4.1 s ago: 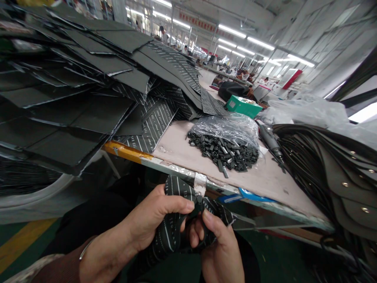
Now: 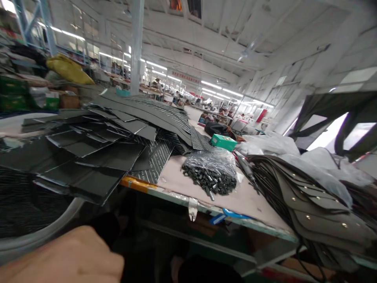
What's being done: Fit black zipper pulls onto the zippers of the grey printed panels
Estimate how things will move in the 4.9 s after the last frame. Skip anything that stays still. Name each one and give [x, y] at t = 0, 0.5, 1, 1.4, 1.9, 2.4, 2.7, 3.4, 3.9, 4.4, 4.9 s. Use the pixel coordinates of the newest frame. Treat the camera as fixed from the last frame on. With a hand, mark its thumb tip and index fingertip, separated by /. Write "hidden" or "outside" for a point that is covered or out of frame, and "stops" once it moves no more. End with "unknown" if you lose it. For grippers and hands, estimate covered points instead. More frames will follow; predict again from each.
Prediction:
grey printed zipper panel: hidden [183, 261] [179, 261] [171, 270] [172, 272] [169, 264] [169, 268] [173, 264] [170, 282] [171, 275] [181, 244]
black zipper pull: hidden hidden hidden hidden [205, 188] [203, 201] [192, 225] [191, 213] stops

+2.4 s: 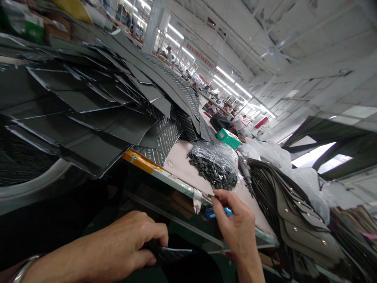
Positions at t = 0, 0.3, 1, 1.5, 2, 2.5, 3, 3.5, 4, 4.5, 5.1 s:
grey printed zipper panel: [168, 253] [168, 257] [173, 254] [169, 273] [174, 268] [184, 236] [182, 240] [181, 239] [182, 236] stops
black zipper pull: [211, 197] [200, 221] [197, 206] [199, 209] stops
left hand: [147, 264]/[162, 262] [152, 267]/[164, 267] [163, 267]/[167, 262] [182, 259]/[184, 245] [197, 241]/[188, 227] [198, 234]/[193, 234] [201, 217]/[192, 234] [198, 214]/[188, 231] [200, 215]/[193, 231] [200, 212]/[189, 229] [200, 212]/[189, 228]
right hand: [216, 199]/[213, 196] [202, 223]/[201, 220] [197, 212]/[198, 200] [180, 267]/[182, 252] [192, 266]/[192, 267] [190, 246]/[192, 245] [205, 233]/[197, 240] [207, 223]/[203, 249] [204, 219]/[201, 243] [203, 218]/[201, 241] [205, 216]/[203, 237]

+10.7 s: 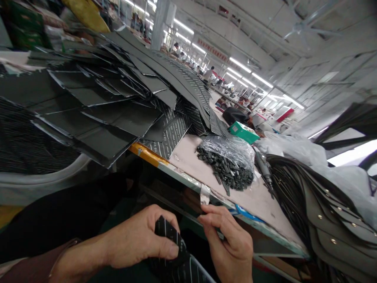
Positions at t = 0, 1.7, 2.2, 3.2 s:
grey printed zipper panel: [180, 258] [178, 236] [181, 228] [188, 224]
black zipper pull: [202, 211] [207, 205] stops
left hand: [179, 258]/[174, 249] [200, 226]/[192, 229] [201, 209]/[192, 225] [208, 209]/[200, 225]
right hand: [208, 218]/[200, 223] [204, 246]/[203, 247] [211, 219]/[203, 240] [210, 211]/[202, 229]

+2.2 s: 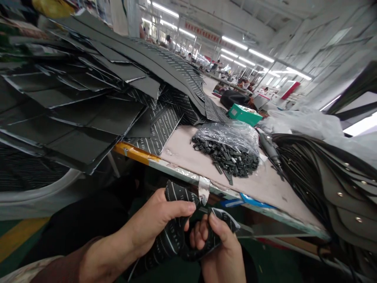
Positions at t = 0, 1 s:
left hand: [197, 205]/[189, 224] [205, 204]/[197, 224]
right hand: [211, 214]/[205, 237] [208, 205]/[202, 226]

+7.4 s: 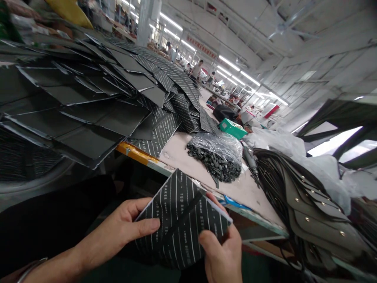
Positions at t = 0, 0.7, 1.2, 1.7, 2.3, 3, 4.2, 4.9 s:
grey printed zipper panel: [178, 222] [180, 245] [179, 225] [175, 222] [175, 217] [175, 217] [175, 217] [180, 213]
left hand: [163, 224]/[173, 214] [193, 230]/[183, 235] [191, 224]/[188, 224] [193, 205]/[184, 223] [190, 205]/[182, 223] [192, 203]/[184, 226] [193, 204]/[190, 223] [196, 202]/[195, 215]
right hand: [205, 231]/[206, 200] [189, 240]/[190, 233] [188, 233]/[189, 230] [203, 215]/[196, 237] [201, 207]/[195, 230] [201, 206]/[197, 230] [201, 202]/[198, 226] [199, 201]/[196, 222]

